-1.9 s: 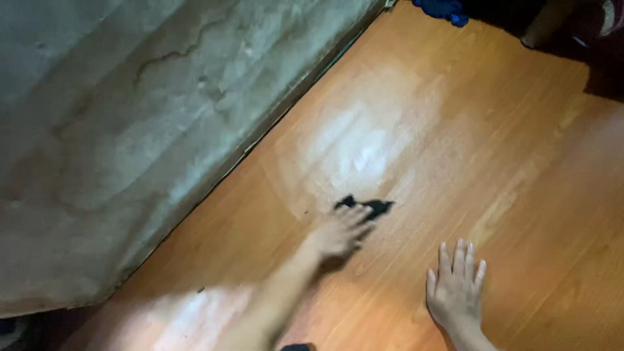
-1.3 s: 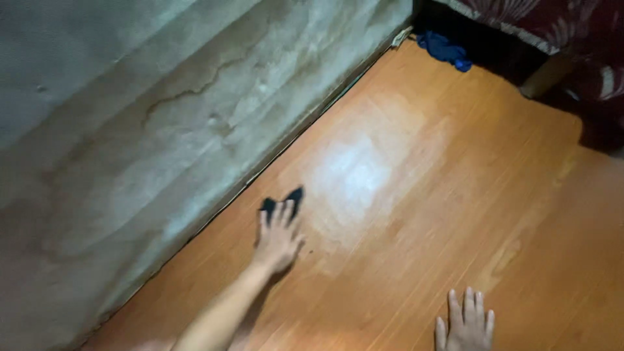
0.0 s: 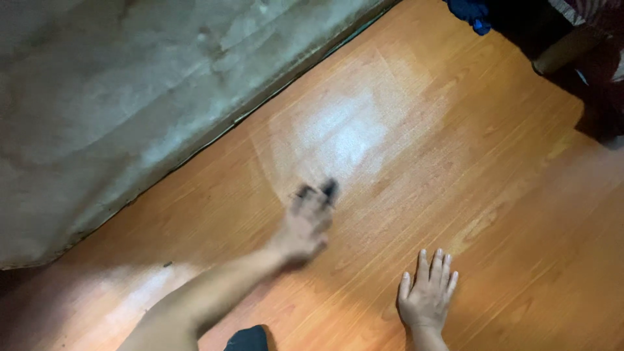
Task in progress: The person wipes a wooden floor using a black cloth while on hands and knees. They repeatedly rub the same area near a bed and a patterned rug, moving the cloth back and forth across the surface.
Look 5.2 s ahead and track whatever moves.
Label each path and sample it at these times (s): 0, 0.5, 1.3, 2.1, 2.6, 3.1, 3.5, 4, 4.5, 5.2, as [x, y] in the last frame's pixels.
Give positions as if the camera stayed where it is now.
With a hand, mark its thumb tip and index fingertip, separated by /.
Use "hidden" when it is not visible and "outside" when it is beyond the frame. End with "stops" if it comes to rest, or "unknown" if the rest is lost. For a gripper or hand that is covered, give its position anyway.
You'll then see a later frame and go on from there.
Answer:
black cloth: [318, 195] [359, 241] [342, 225] [306, 146] [398, 221] [320, 145] [330, 192] [433, 266] [228, 233] [392, 269]
left hand: [325, 238]/[334, 213] [341, 272]/[361, 256] [334, 263]/[347, 246] [326, 178]/[319, 151] [381, 249]/[399, 233] [331, 173]/[329, 147] [356, 231]/[345, 197] [422, 306]/[438, 278] [259, 236]/[233, 224] [390, 268]/[384, 237]
right hand: [405, 276]/[424, 252] [405, 275]/[424, 252] [405, 274]/[424, 250] [404, 274]/[422, 251] [403, 273]/[421, 250] [402, 273]/[419, 249] [446, 250]/[459, 236] [464, 252]/[466, 241] [448, 239]/[452, 235] [447, 271]/[450, 263]

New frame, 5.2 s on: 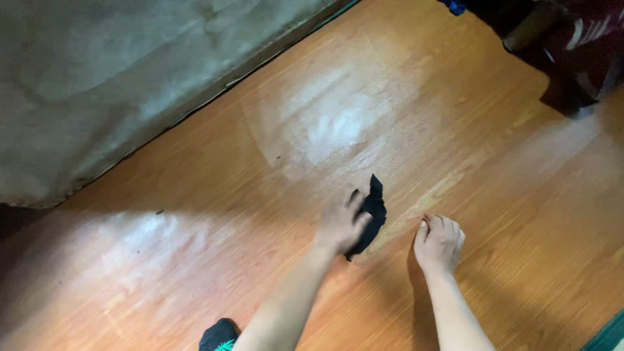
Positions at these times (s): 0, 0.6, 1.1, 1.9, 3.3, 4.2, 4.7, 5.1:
black cloth: [369, 216] [277, 195] [405, 167] [311, 182] [426, 177] [335, 138] [322, 142] [314, 172]
left hand: [366, 216]/[362, 189] [268, 213]/[249, 190] [273, 210]/[249, 189] [273, 210]/[249, 189] [275, 210]/[250, 188] [269, 214]/[248, 189] stops
right hand: [420, 223]/[423, 216] [271, 223]/[267, 203] [395, 172]/[410, 152] [315, 202]/[309, 189] [407, 187]/[428, 171] [337, 159]/[334, 141] [307, 162]/[307, 158] [307, 190]/[308, 185]

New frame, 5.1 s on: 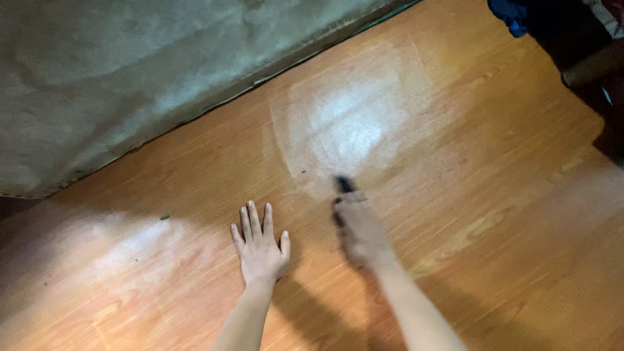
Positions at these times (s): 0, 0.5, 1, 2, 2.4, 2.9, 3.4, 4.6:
black cloth: [343, 199] [437, 221] [337, 260] [367, 196] [444, 220] [494, 275] [399, 260] [469, 302]
left hand: [285, 235]/[267, 206] [284, 234]/[267, 205] [282, 234]/[265, 207] [357, 265]/[352, 230] [359, 264]/[355, 231] [356, 260]/[351, 229] [383, 271]/[373, 235] [434, 317]/[462, 256]
right hand: [334, 218]/[335, 212] [414, 232]/[436, 218] [333, 280]/[334, 266] [355, 220]/[360, 199] [431, 240]/[441, 221] [462, 278]/[488, 272] [395, 287]/[400, 262] [477, 331]/[474, 310]

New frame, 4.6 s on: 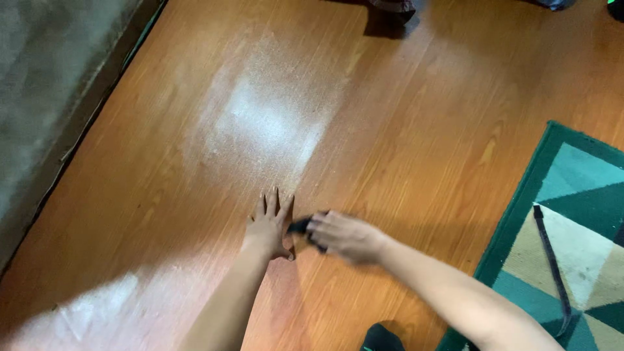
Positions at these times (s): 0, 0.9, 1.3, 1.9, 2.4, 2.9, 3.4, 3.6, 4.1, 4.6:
black cloth: [309, 230] [337, 214] [397, 194] [348, 249] [453, 185] [366, 187] [460, 152] [459, 163] [405, 173] [331, 237]
left hand: [289, 259]/[289, 195] [292, 262]/[290, 197] [291, 262]/[288, 197] [305, 238]/[297, 187] [327, 223]/[327, 179] [329, 225]/[327, 179] [326, 223]/[324, 184] [328, 223]/[325, 185] [326, 222]/[323, 184] [318, 227]/[321, 187]
right hand: [329, 249]/[312, 235] [348, 249]/[338, 220] [399, 223]/[397, 198] [346, 290]/[336, 260] [446, 217]/[455, 187] [375, 206]/[363, 193] [461, 178]/[464, 155] [463, 186]/[457, 165] [415, 191]/[406, 181] [349, 256]/[331, 246]

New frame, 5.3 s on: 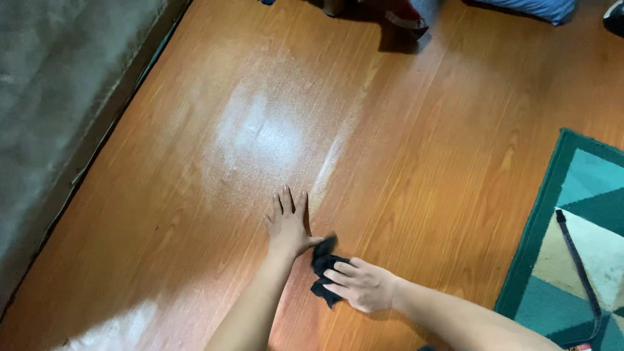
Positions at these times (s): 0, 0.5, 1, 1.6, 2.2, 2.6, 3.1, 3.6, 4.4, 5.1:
black cloth: [328, 272] [424, 154] [381, 231] [421, 292] [365, 297] [479, 216] [339, 307] [374, 186] [282, 198] [298, 163]
left hand: [323, 241]/[304, 192] [327, 245]/[305, 194] [327, 244]/[305, 192] [326, 245]/[304, 191] [326, 244]/[303, 192] [325, 242]/[303, 191] [322, 246]/[303, 194] [237, 242]/[251, 200] [237, 243]/[247, 207] [231, 263]/[235, 211]
right hand: [348, 293]/[328, 281] [426, 182]/[415, 173] [398, 240]/[394, 241] [443, 300]/[434, 296] [388, 312]/[383, 315] [496, 230]/[488, 226] [356, 315]/[353, 311] [383, 201]/[373, 197] [303, 206]/[293, 205] [314, 174]/[300, 162]

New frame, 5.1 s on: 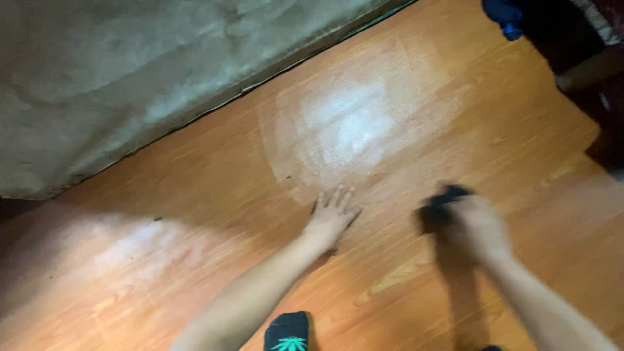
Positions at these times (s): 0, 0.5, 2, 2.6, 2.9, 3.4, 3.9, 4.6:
black cloth: [442, 207] [401, 235] [398, 254] [504, 159] [397, 207] [524, 163] [416, 178] [404, 225]
left hand: [330, 252]/[360, 210] [317, 234]/[328, 214] [383, 270]/[370, 205] [391, 275]/[372, 204] stops
right hand: [451, 226]/[445, 207] [407, 247]/[401, 241] [421, 277]/[409, 265] [508, 184]/[507, 167] [400, 239]/[387, 221] [517, 187]/[515, 165] [424, 200]/[407, 189] [413, 244]/[395, 223]

